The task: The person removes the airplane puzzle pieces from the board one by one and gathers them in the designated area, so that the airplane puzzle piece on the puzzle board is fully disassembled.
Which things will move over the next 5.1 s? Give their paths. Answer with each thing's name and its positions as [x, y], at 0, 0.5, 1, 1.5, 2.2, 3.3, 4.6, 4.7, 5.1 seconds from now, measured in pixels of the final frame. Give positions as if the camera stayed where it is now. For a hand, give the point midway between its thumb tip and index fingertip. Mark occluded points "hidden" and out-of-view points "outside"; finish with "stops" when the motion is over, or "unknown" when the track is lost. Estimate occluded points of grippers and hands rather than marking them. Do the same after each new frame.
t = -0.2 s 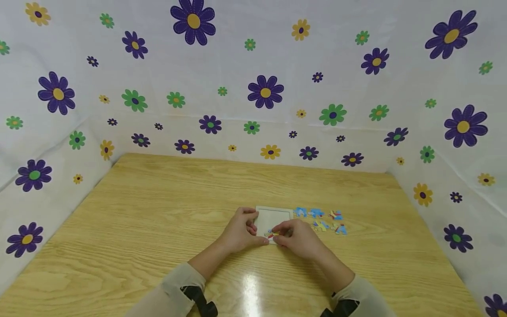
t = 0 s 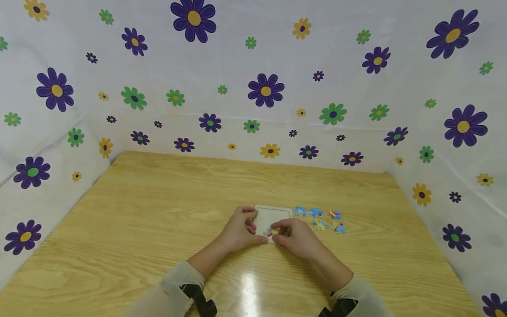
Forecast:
white puzzle piece with red and yellow markings: [270, 233] [273, 232] [282, 230] [308, 230] [320, 241] hidden hidden hidden hidden
white puzzle piece with yellow and blue markings: [284, 233] [284, 233] [284, 233] [284, 233] [284, 233] [284, 233] [286, 233] [287, 233] [297, 232]
right hand: [273, 231] [274, 229] [285, 225] [310, 223] [319, 237] [307, 228] [288, 227] [290, 226] [298, 227]

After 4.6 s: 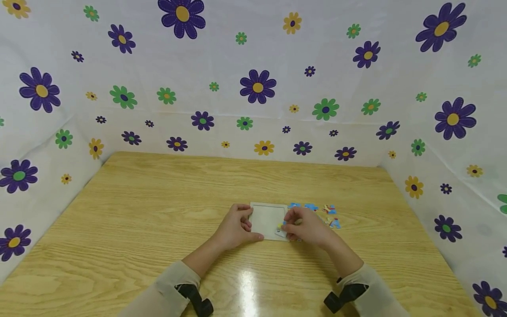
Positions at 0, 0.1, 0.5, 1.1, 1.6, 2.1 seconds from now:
white puzzle piece with yellow and blue markings: [281, 230] [283, 230] [292, 228] [314, 227] [329, 232] hidden
right hand: [284, 223] [286, 223] [293, 223] [315, 224] [328, 227] unknown

